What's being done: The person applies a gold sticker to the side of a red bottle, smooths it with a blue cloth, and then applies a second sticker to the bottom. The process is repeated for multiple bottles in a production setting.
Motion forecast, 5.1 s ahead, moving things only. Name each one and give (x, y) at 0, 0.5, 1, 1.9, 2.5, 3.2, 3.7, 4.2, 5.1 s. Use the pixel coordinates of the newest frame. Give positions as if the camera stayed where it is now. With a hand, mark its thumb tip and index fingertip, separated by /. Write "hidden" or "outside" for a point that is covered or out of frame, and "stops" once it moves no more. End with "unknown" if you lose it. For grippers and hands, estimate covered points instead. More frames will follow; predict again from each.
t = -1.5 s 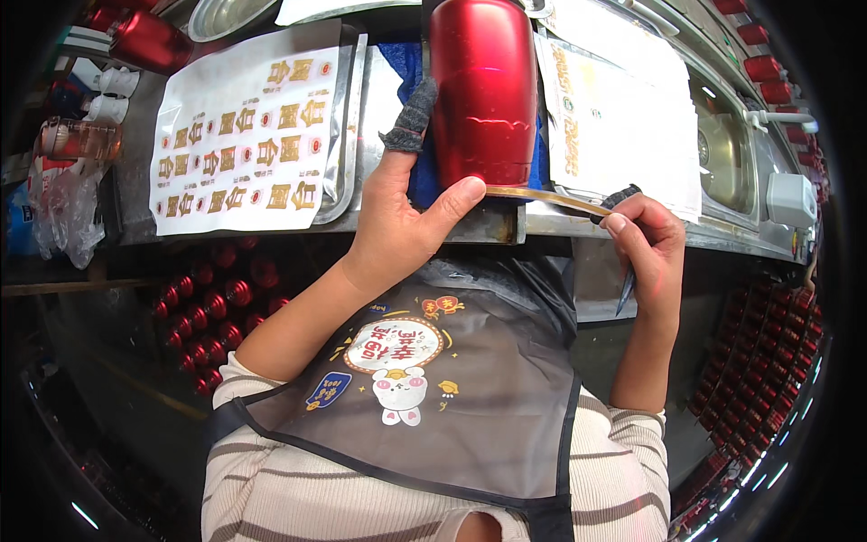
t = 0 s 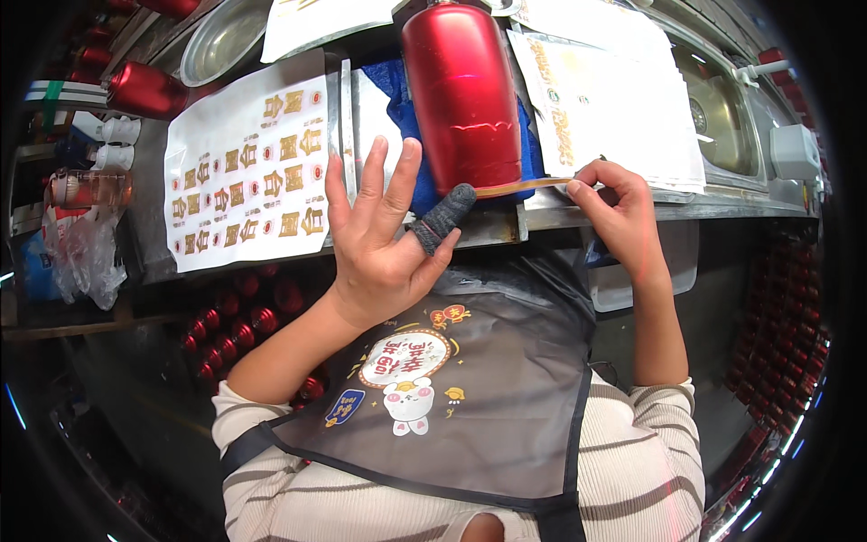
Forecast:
thin gold strip sticker: (512, 187) (533, 183) (510, 192) (501, 193) (533, 186) (495, 191) stops
small blue squeegee: (595, 248) (591, 256) (603, 265) (593, 270) (583, 257) (574, 257) (564, 256) stops
left hand: (437, 232)/(449, 199) (493, 193)/(498, 151) (447, 232)/(450, 198) (444, 234)/(433, 198) (497, 199)/(487, 173) (452, 233)/(446, 204) (474, 193)/(476, 134) (450, 230)/(447, 187) (444, 230)/(443, 194)
right hand: (574, 187)/(579, 193) (564, 195)/(570, 198) (570, 194)/(571, 199) (561, 204)/(565, 207) (544, 188)/(550, 194) (537, 187)/(542, 194) (525, 190)/(530, 192) stops

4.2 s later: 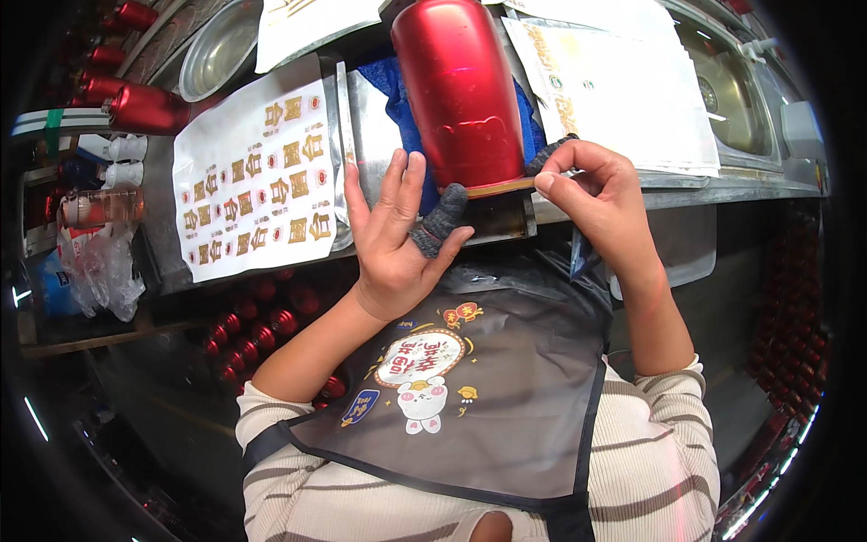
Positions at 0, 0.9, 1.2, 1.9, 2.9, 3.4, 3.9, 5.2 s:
red bottle: (458, 92) (457, 94) (457, 90) (456, 95) (453, 99) (453, 97) (449, 98) (437, 97)
thin gold strip sticker: (497, 187) (495, 188) (484, 189) (491, 187) (478, 191) (490, 187) (492, 188) (483, 185)
small blue squeegee: (581, 253) (577, 251) (578, 248) (579, 252) (527, 257) (500, 259) hidden hidden
left hand: (459, 228)/(451, 185) (452, 227)/(448, 191) (476, 209)/(498, 182) (449, 231)/(441, 190) (447, 234)/(426, 186) (448, 231)/(426, 193) (445, 197)/(421, 149) (445, 235)/(427, 194)
right hand: (540, 178)/(544, 184) (536, 182)/(542, 187) (538, 176)/(540, 181) (537, 181)/(544, 186) (486, 203)/(528, 157) (468, 187)/(523, 158) (456, 192)/(517, 150) (465, 190)/(507, 149)

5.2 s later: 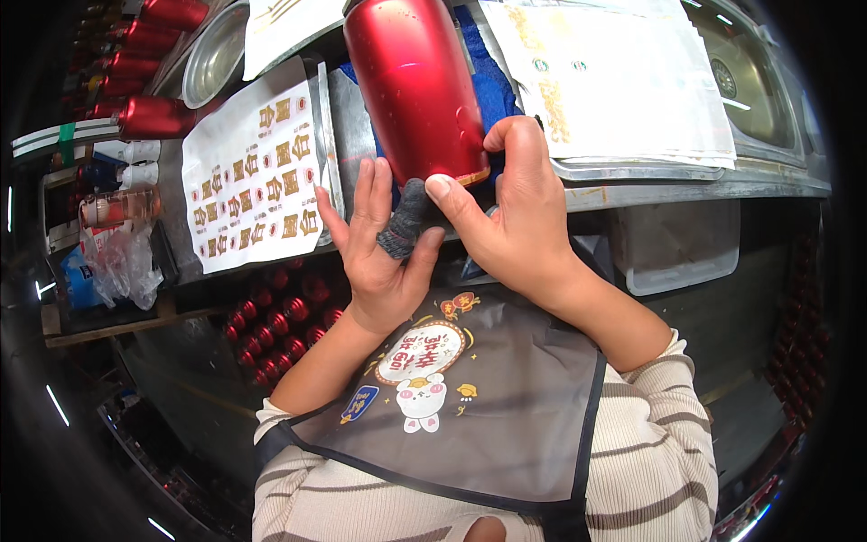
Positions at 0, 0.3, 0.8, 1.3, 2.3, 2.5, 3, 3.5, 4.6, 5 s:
red bottle: (416, 89) (418, 89) (413, 94) (415, 90) (431, 86) (433, 85) (437, 85) (432, 86) stops
thin gold strip sticker: (466, 179) (454, 183) (457, 180) (440, 186) (452, 185) (455, 186) (469, 183) (475, 181) stops
small blue squeegee: hidden (489, 263) (500, 257) (511, 251) (504, 266) (504, 270) (521, 265) (518, 264) (482, 263) hidden
left hand: (435, 229)/(413, 189) (439, 225)/(424, 185) (426, 233)/(410, 195) (403, 195)/(371, 143) (457, 217)/(413, 141) (441, 232)/(403, 170) (444, 230)/(432, 189) (446, 225)/(441, 202) (443, 221)/(425, 179) (427, 225)/(415, 186)
right hand: (446, 185)/(491, 140) (463, 180)/(491, 144) (442, 185)/(483, 145) (484, 173)/(495, 149) (482, 198)/(500, 177) (487, 194)/(507, 185) (502, 179)/(516, 154) (498, 178)/(509, 148) (466, 176)/(501, 140) (461, 180)/(495, 137)

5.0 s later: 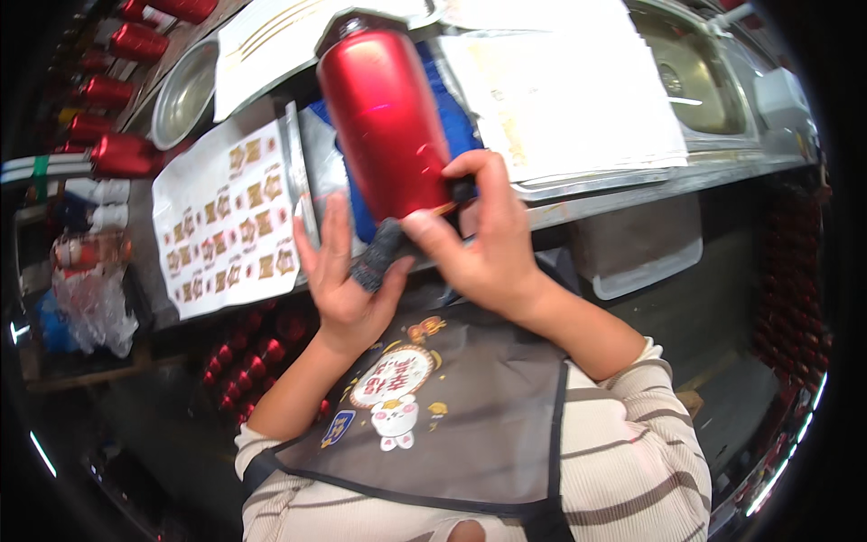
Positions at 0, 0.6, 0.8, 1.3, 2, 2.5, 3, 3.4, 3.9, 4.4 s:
red bottle: (386, 125) (380, 118) (384, 115) (381, 122) (380, 122) (380, 123) (386, 127) (389, 142) (395, 146) (399, 135)
thin gold strip sticker: (439, 210) (426, 211) (422, 212) (411, 213) (410, 208) (427, 207) (424, 221) (424, 238) (426, 244) (426, 233)
small blue squeegee: hidden hidden hidden hidden hidden (485, 298) (567, 210) (503, 45) (539, 32) (539, 2)
gold square-seal sticker: hidden (448, 5) (448, 5) (448, 5) (448, 5) (448, 5) (448, 5) (448, 5) outside outside
left hand: (393, 259)/(379, 223) (387, 236)/(391, 208) (409, 220)/(420, 194) (378, 217)/(352, 158) (375, 226)/(328, 174) (439, 204)/(387, 124) (431, 212)/(362, 126) (425, 233)/(343, 149) (438, 240)/(355, 154) (438, 226)/(343, 140)
right hand: (421, 214)/(448, 170) (425, 194)/(436, 165) (453, 189)/(451, 171) (454, 246)/(446, 220) (400, 258)/(386, 245) (476, 232)/(464, 216) (548, 140)/(540, 123) (462, 16)/(475, 2) (500, 4)/outside outside

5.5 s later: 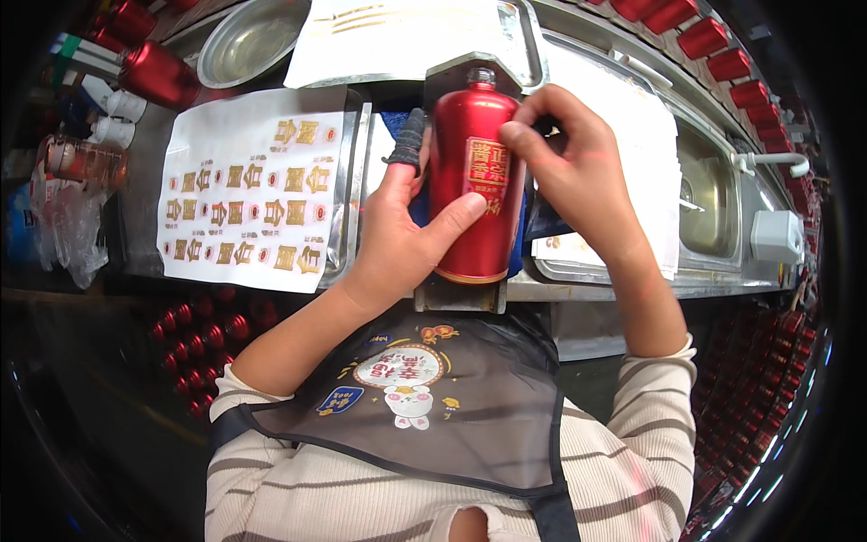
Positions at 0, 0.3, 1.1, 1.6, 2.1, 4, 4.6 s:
small blue squeegee: (545, 220) (529, 266) (526, 267) (535, 256) (526, 262) (481, 251) (578, 207)
left hand: (482, 202)/(450, 158) (476, 202)/(446, 147) (473, 197)/(450, 163) (466, 189)/(443, 138) (472, 200)/(440, 139) (429, 171)/(431, 132) (470, 292)/(432, 167)
right hand: (514, 130)/(523, 126) (498, 179)/(528, 162) (500, 180)/(528, 159) (513, 169)/(531, 154) (495, 171)/(530, 158) (494, 250)/(492, 242) (590, 165)/(582, 168)

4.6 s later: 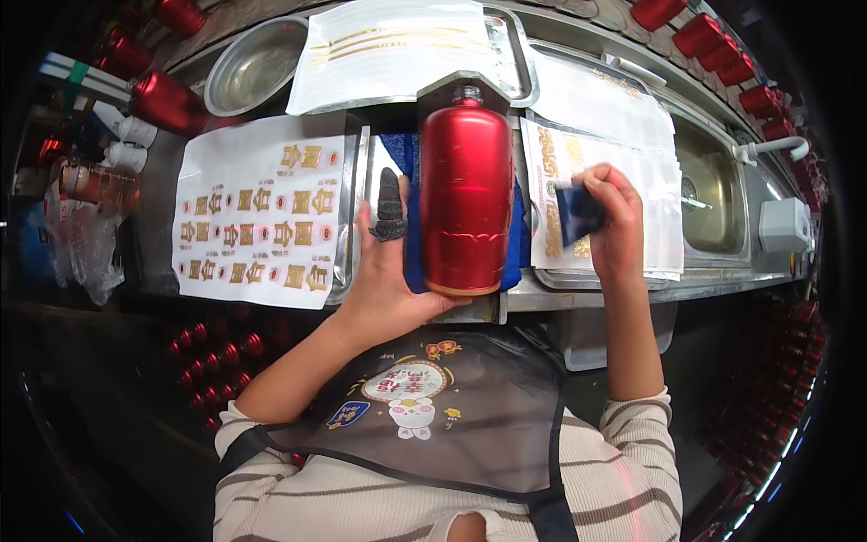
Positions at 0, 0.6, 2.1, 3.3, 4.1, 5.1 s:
red bottle: (466, 198) (483, 198) (490, 208) (472, 198) stops
thin gold strip sticker: (463, 290) (478, 285) (484, 296) (470, 291) stops
small blue squeegee: (577, 213) (551, 283) (562, 288) (523, 288) (514, 283) (519, 254)
gold two-character sticker with red logo: (308, 157) (308, 157) hidden (392, 191) (467, 179) (478, 185)
left hand: (476, 303)/(432, 184) (407, 240)/(364, 156) (283, 121)/(279, 114) (356, 167)/(347, 108) (436, 122)/(420, 78) (481, 220)/(438, 151)
right hand: (585, 170)/(578, 174) (536, 211)/(542, 193) (551, 222)/(550, 206) (494, 280)/(510, 195) (490, 216)/(517, 164) (483, 203)/(478, 132)

